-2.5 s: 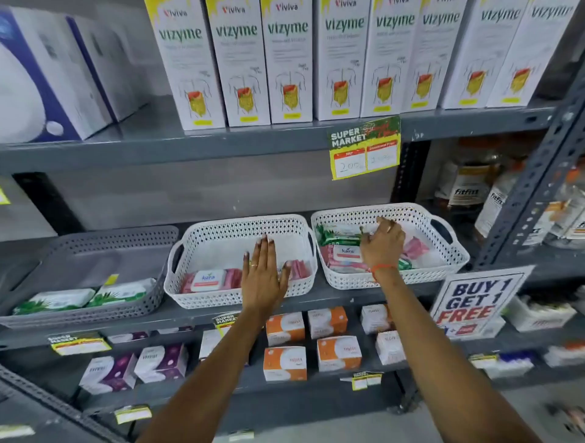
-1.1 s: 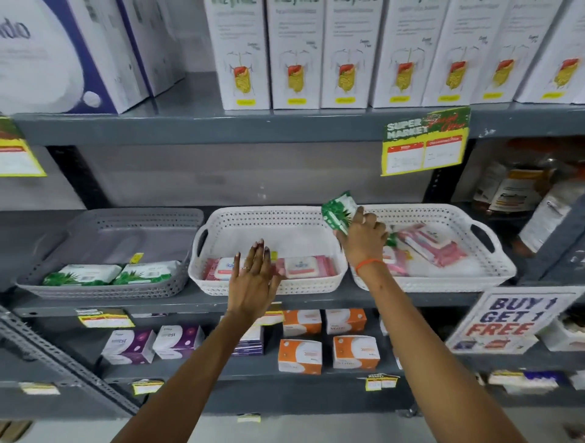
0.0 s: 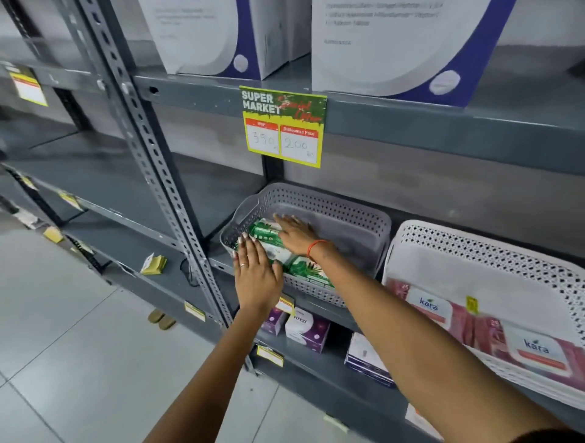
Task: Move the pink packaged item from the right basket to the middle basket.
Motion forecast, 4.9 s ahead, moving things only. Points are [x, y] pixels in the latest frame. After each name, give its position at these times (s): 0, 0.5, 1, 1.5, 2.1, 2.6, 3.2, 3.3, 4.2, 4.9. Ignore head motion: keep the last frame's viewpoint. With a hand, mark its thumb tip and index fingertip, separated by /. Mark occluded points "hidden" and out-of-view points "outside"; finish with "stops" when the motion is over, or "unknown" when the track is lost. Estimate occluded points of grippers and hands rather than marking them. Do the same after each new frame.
green wet wipes pack: outside outside outside outside [348, 225] [332, 251] [347, 248] stops
pink Kara wipes pack: outside outside outside outside outside outside outside outside outside [430, 280]
left hand: [275, 258]/[251, 239] [431, 297]/[387, 261] [542, 350]/[484, 296] [496, 340]/[464, 322] [326, 276]/[297, 261] [338, 270]/[301, 253] [510, 320]/[458, 271] [526, 331]/[480, 288] [493, 329]/[451, 292] [461, 313]/[416, 271]
right hand: [283, 232]/[278, 214] [435, 258]/[435, 229] outside outside [356, 255]/[361, 215] [355, 241]/[345, 236] outside/[584, 277] outside outside [456, 279]/[436, 267]

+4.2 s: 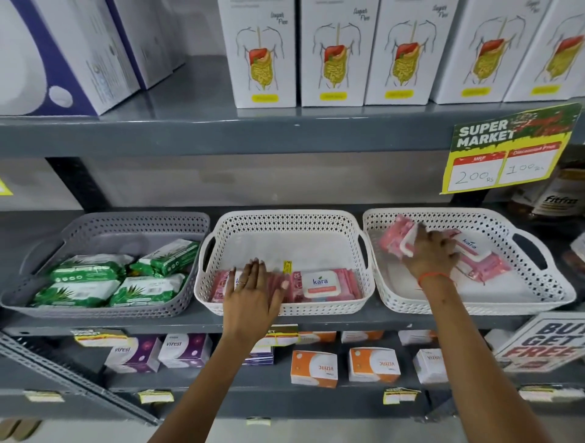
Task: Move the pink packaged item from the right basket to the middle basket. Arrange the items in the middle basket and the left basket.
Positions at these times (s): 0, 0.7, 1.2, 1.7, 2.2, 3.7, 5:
green wet wipes pack: [166, 258] [166, 258] [166, 258] [166, 258] [166, 258] [166, 251] [141, 253]
pink Kara wipes pack: [404, 237] [244, 259] [248, 255] stops
pink Kara wipes pack: [475, 256] [475, 256] [476, 258] [461, 253] [324, 222] [332, 261] [332, 261]
left hand: [278, 282]/[256, 264] [252, 279]/[217, 257] [319, 287]/[298, 250] [320, 288]/[298, 254] [277, 289]/[258, 276] [100, 293]/[84, 283] [104, 293]/[93, 288]
right hand: [399, 252]/[421, 223] [260, 251]/[245, 247] [423, 244]/[444, 230] [451, 262]/[473, 243] [331, 248]/[331, 213] [161, 263]/[164, 235] [134, 245]/[130, 235]

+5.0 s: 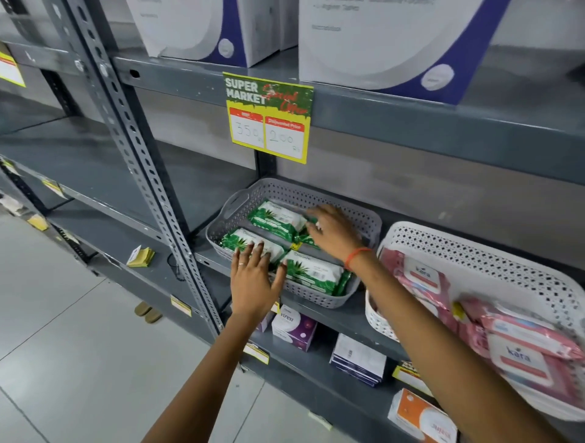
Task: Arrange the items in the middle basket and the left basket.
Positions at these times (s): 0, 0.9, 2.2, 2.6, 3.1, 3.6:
green wet wipes pack: [315, 234] [337, 241] [337, 241] [337, 241] [332, 237] [334, 236]
pink Kara wipes pack: [523, 327] [523, 327] [515, 308] [524, 312] [510, 306] [510, 306]
left hand: [286, 262]/[269, 250] [430, 314]/[388, 260] [451, 305]/[443, 268] [430, 278]/[426, 245] [289, 231]/[290, 214] [300, 242]/[297, 224]
right hand: [317, 226]/[313, 215] [412, 281]/[418, 240] [474, 311]/[483, 283] [456, 275]/[470, 252] [306, 245]/[322, 225] [310, 251]/[321, 229]

